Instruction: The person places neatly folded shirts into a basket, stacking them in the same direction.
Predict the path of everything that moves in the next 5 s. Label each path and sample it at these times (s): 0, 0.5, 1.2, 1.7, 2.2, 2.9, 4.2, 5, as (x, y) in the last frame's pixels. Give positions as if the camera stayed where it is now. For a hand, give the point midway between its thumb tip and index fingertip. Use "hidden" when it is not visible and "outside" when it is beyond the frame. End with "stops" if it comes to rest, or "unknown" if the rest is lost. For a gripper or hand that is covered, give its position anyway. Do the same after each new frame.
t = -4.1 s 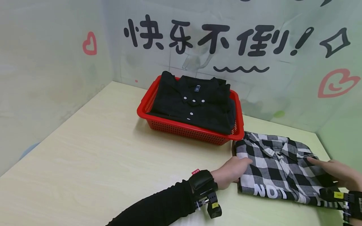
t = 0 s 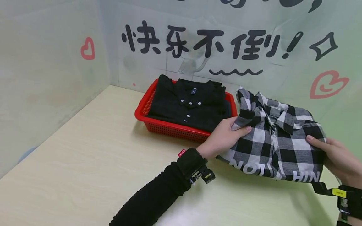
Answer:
folded black-and-white plaid shirt: (274, 138) (252, 127) (223, 121) (212, 109) (200, 96) (195, 96) (193, 102) (193, 103)
left hand: (246, 127) (220, 112) (187, 105) (175, 92) (165, 77) (165, 77) (158, 86) (159, 89)

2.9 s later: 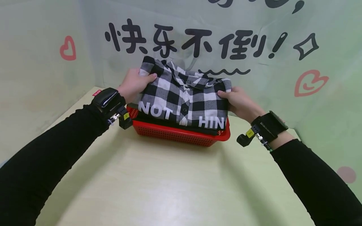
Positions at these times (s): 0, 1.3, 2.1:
folded black-and-white plaid shirt: (185, 97) (183, 103) (183, 104)
left hand: (153, 77) (146, 87) (148, 90)
right hand: (215, 94) (213, 104) (213, 108)

